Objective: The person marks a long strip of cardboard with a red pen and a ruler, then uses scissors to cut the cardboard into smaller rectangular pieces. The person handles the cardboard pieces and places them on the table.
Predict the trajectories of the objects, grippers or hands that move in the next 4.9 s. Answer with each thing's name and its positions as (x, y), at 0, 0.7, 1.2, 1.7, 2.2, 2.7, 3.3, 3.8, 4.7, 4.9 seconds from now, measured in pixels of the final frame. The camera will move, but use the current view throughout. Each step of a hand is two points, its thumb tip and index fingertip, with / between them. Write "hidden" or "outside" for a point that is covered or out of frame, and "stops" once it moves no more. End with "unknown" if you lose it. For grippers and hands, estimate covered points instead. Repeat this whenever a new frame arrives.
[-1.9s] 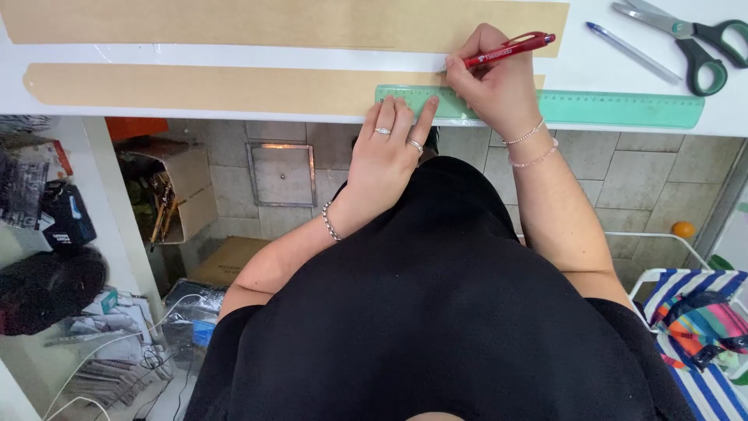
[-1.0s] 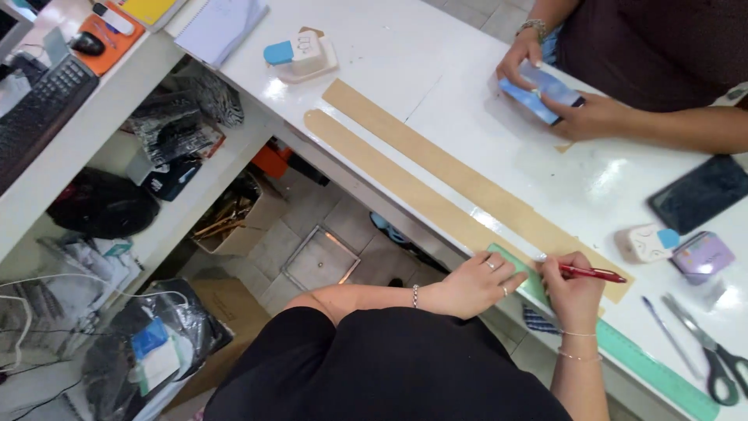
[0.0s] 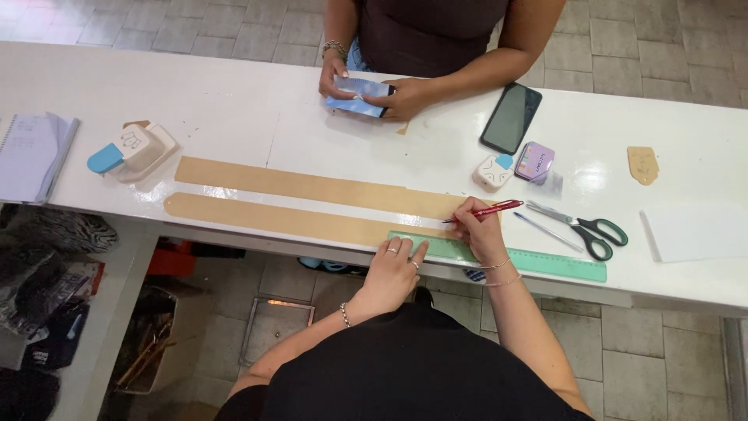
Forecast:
red pen: (486, 210) (486, 209) (486, 210) (481, 246) (481, 266) (509, 271) (520, 269) stops
green plastic ruler: (499, 256) (500, 255) (500, 255) (503, 254) (498, 253) (520, 250) (525, 248) (524, 247) (531, 248) (533, 249)
left hand: (415, 277)/(424, 244) (415, 276)/(425, 244) (415, 276)/(425, 244) (414, 277)/(427, 243) (414, 281)/(417, 249) (432, 268)/(437, 253) (442, 260)/(449, 248) (444, 262)/(451, 248) stops
right hand: (455, 212)/(458, 216) (454, 211)/(455, 214) (453, 212)/(454, 214) (452, 230)/(449, 222) (459, 260)/(469, 243) (488, 261)/(503, 253) (500, 260)/(516, 253) stops

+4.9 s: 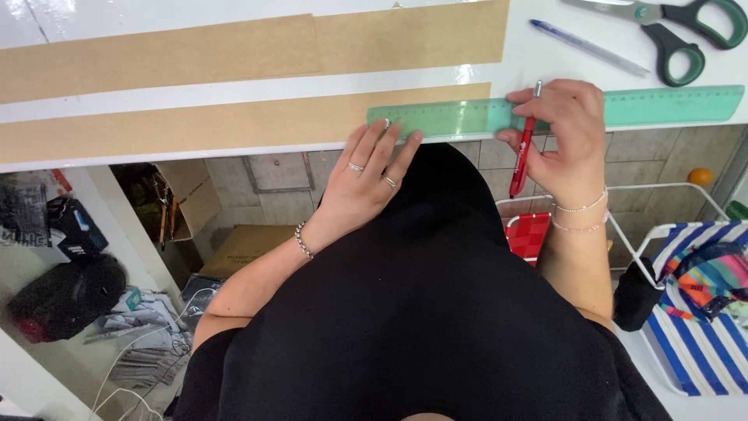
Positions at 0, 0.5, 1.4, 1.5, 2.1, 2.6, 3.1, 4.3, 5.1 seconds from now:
red pen: (526, 141) (526, 142) (505, 88) (504, 88) (500, 91) (503, 90) (504, 88) (504, 88) (528, 147)
green plastic ruler: (556, 112) (557, 116) (532, 133) (529, 135) (527, 140) (527, 143) (530, 147) (538, 155) (552, 200)
left hand: (396, 155)/(417, 137) (395, 151)/(418, 137) (405, 159)/(413, 140) (404, 160)/(413, 140) (399, 160)/(412, 139) (397, 162)/(413, 139) (400, 160)/(414, 141) (402, 158)/(415, 142) (406, 176)/(413, 146)
right hand: (499, 127)/(519, 112) (500, 125)/(518, 112) (447, 91)/(456, 101) (450, 92)/(459, 98) (448, 96)/(456, 100) (451, 95)/(458, 100) (450, 87)/(460, 97) (450, 83)/(459, 92) (502, 119)/(501, 107)

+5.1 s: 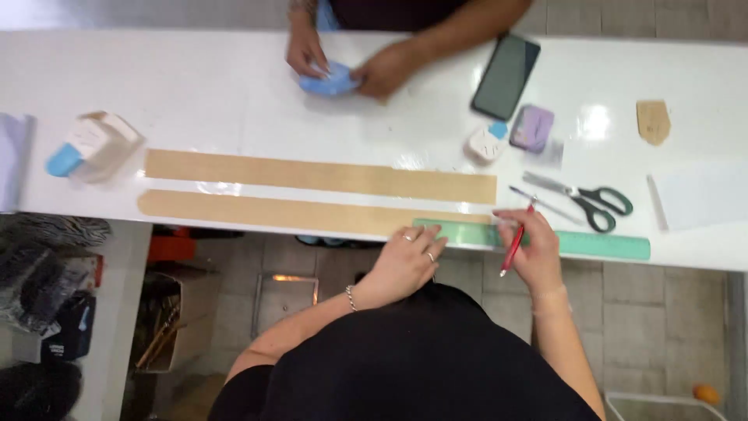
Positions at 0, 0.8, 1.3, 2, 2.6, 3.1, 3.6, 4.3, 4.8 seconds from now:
red pen: (517, 240) (523, 247) (629, 245) (633, 172) (598, 179) stops
green plastic ruler: (532, 240) (531, 264) (702, 283) (745, 223) (614, 230) stops
black and green scissors: (573, 192) (573, 192) (573, 192) (573, 192) (573, 195) (600, 191) (538, 317) (426, 307) (423, 300)
long cardboard strip with a tag-shaped end: (316, 216) (316, 216) (316, 216) (316, 216) (316, 216) (316, 216) (314, 213) (317, 202) (311, 195)
left hand: (436, 264)/(444, 239) (420, 286)/(435, 258) (407, 298)/(415, 284) (471, 310)/(474, 297) (357, 314)/(349, 301) (179, 271)/(166, 254) (154, 219)/(112, 206) (167, 213)/(127, 205) (110, 207)/(100, 203)
right hand: (499, 225)/(498, 217) (508, 247)/(517, 237) (611, 238)/(627, 240) (619, 175)/(657, 199) (595, 222)/(601, 198) (617, 207)/(616, 188) (506, 318)/(516, 309) (393, 331)/(402, 317) (385, 326)/(397, 310)

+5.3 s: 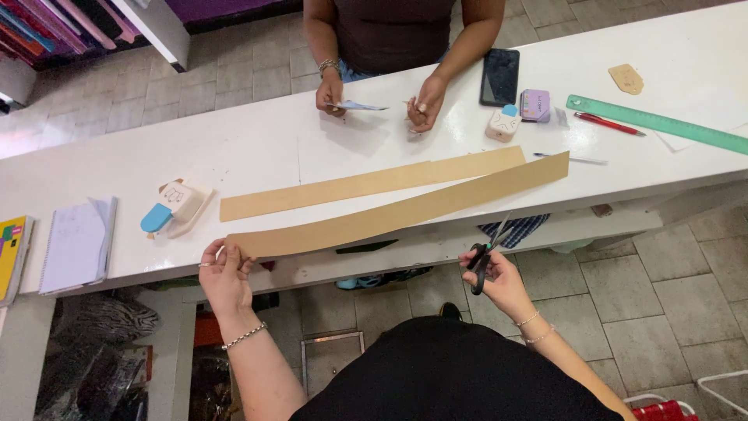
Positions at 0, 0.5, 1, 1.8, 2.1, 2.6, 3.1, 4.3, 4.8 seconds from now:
black and green scissors: (489, 248) (507, 256) (415, 311) (334, 202) (345, 208) (360, 223) (424, 219) (301, 163) (288, 184)
long cardboard strip with a tag-shaped end: (403, 214) (431, 219) (422, 248) (383, 244) (327, 258) (271, 283) (223, 287) (252, 228) (250, 235)
left hand: (231, 246)/(222, 243) (267, 230)/(255, 224) (306, 240)/(300, 228) (369, 244)/(312, 213) (393, 294)/(368, 260) (299, 268)/(274, 239) (319, 246)/(311, 227) (301, 200)/(296, 185) (308, 201)/(304, 187)
right hand: (460, 276)/(467, 256) (475, 277)/(487, 252) (460, 307)/(476, 281) (372, 224)/(385, 238) (369, 218)/(367, 211) (400, 203)/(400, 197) (432, 209)/(445, 212) (357, 230)/(369, 230) (329, 243)/(343, 249)

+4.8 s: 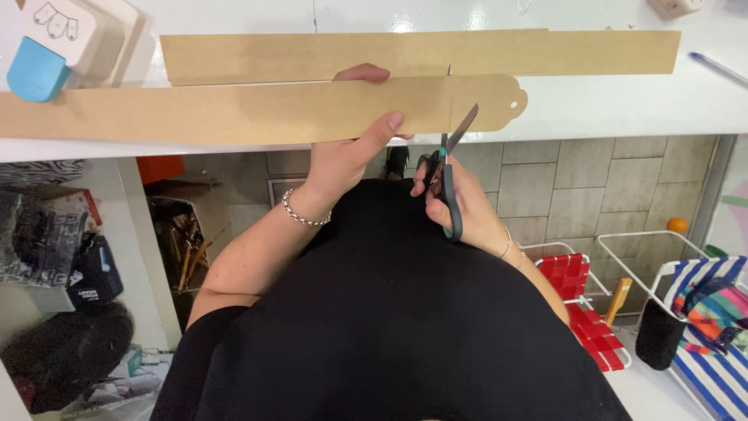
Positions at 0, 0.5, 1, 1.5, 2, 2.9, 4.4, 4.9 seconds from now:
black and green scissors: (443, 152) (445, 151) (448, 152) (446, 151) (446, 149) (442, 146) (449, 135) (448, 132)
long cardboard strip with a tag-shaped end: (245, 113) (251, 127) (260, 140) (264, 141) (264, 139) (260, 140) (249, 139) (245, 135)
left hand: (398, 117)/(384, 78) (400, 122)/(388, 85) (402, 124)/(388, 92) (403, 123)/(387, 93) (402, 122)/(388, 92) (402, 120)/(389, 89) (408, 113)/(395, 81) (407, 111)/(395, 71)
right hand: (430, 202)/(420, 183) (434, 201)/(423, 183) (435, 200)/(425, 182) (435, 201)/(426, 183) (434, 198)/(425, 181) (421, 189)/(429, 187) (424, 176)/(435, 183) (423, 169)/(435, 184)

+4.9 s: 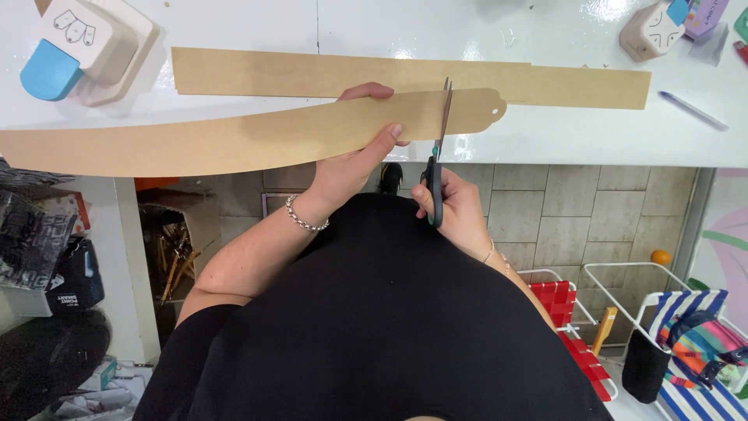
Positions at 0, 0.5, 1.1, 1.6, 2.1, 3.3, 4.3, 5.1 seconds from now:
black and green scissors: (436, 151) (436, 149) (442, 142) (515, 93) (477, 131) (408, 148) stops
long cardboard strip with a tag-shaped end: (245, 140) (245, 141) (238, 134) (237, 113) (235, 111) (232, 131) stops
left hand: (397, 128)/(388, 92) (396, 125)/(387, 92) (401, 122)/(389, 84) (371, 112)/(366, 75) (369, 106)/(363, 74) (374, 119)/(367, 82) stops
right hand: (412, 184)/(422, 200) (411, 181)/(423, 201) (416, 169)/(428, 193) (453, 125)/(452, 142) (436, 168)/(438, 157) (387, 193)/(395, 185) stops

